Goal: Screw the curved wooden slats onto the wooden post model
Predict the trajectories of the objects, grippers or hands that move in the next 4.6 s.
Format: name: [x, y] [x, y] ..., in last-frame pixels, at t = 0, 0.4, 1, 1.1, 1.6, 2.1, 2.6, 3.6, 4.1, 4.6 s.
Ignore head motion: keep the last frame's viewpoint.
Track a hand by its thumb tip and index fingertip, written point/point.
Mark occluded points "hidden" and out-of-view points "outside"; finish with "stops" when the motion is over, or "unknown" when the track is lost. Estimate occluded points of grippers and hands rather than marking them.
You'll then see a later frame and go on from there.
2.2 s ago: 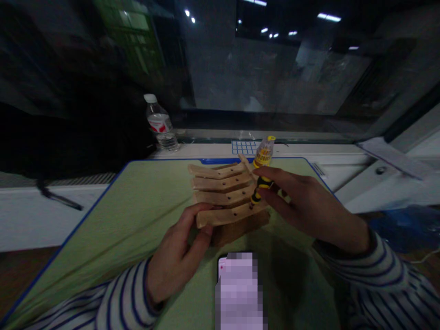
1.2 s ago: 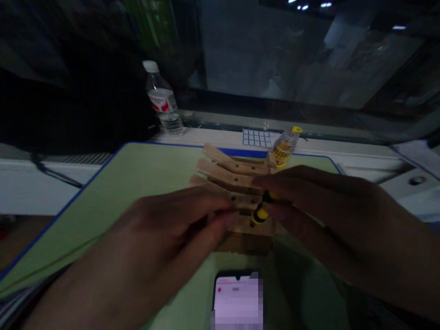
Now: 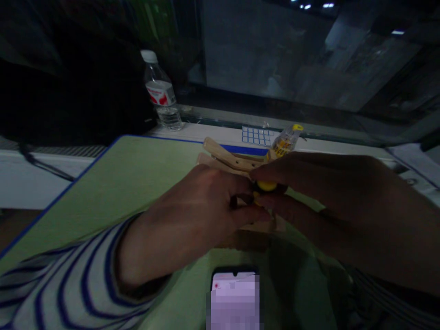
wooden post model with curved slats: [236, 171] [237, 173] [237, 175] [237, 176] [238, 176] [237, 175] [237, 177] [238, 188] [238, 192] hidden
yellow and black screwdriver: [264, 188] [269, 187] [269, 191] [269, 191] [273, 196] [274, 187] [271, 196] [266, 207] stops
left hand: [266, 206]/[259, 215] [266, 206]/[266, 214] [267, 210]/[266, 203] [268, 208]/[269, 204] [268, 213]/[276, 217] [265, 208]/[267, 204] [264, 212]/[272, 207] unknown
right hand: [275, 199]/[255, 186] [273, 197]/[260, 183] [283, 197]/[256, 187] [282, 197]/[257, 188] [285, 203]/[270, 199] [274, 202]/[263, 182] [283, 205]/[260, 196] [289, 211]/[269, 207] [287, 213]/[272, 213] [289, 215]/[275, 218]

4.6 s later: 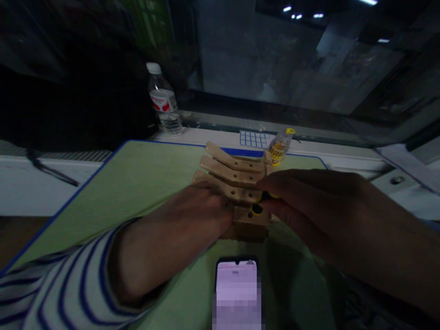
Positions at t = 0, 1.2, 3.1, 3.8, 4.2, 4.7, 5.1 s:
yellow and black screwdriver: [261, 203] [262, 197] [267, 196] [265, 198] stops
right hand: [282, 207]/[270, 210] [271, 205]/[251, 200] [275, 201]/[264, 192] [274, 205]/[244, 173] [277, 205]/[256, 191] [277, 205]/[260, 200] [276, 207]/[245, 183]

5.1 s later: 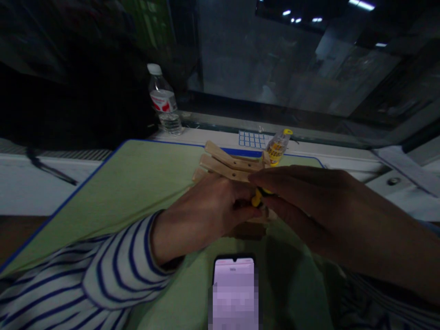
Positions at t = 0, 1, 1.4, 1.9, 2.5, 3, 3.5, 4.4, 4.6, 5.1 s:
left hand: [265, 212]/[265, 213] [263, 212]/[267, 217] [264, 210]/[265, 213] [265, 213]/[272, 206] [264, 211]/[266, 216] [264, 209]/[268, 211] [266, 210]/[269, 212] [264, 210]/[271, 197] [264, 207]/[270, 199] [259, 209]/[262, 204]
right hand: [272, 202]/[243, 179] [273, 199]/[260, 200] [263, 204]/[244, 176] [271, 199]/[247, 190] [268, 198]/[248, 188] [270, 200]/[250, 185] [275, 196]/[256, 187] [272, 195]/[266, 190] [266, 197]/[255, 181] [277, 197]/[247, 188]

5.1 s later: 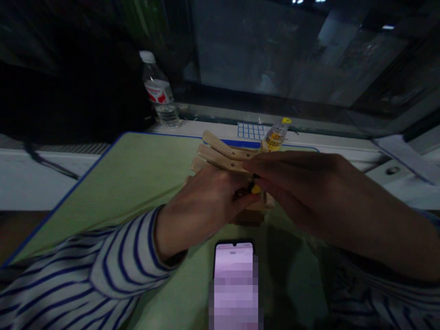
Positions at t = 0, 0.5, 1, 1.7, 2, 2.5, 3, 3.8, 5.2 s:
left hand: [257, 197]/[260, 193] [259, 199]/[264, 196] [259, 197]/[263, 191] [257, 195]/[260, 194] [257, 195]/[267, 189] [257, 195]/[268, 189] [258, 196]/[263, 190] [260, 196]/[273, 185] [254, 193]/[259, 190]

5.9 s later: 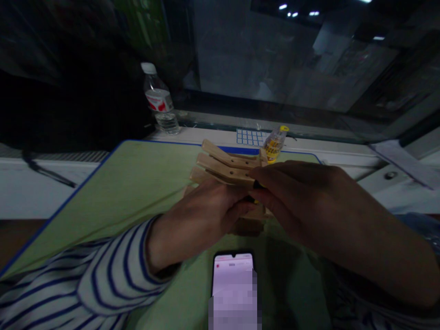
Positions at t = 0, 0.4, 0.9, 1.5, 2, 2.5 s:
left hand: [255, 203]/[270, 192] [254, 205]/[263, 195] [253, 205]/[252, 204] [251, 203]/[269, 197] [253, 203]/[263, 201] [262, 203]/[270, 196]
right hand: [266, 193]/[259, 192] [260, 194]/[251, 188] [264, 198]/[240, 181] [262, 194]/[249, 182] [260, 191]/[248, 178] [258, 191]/[253, 188]

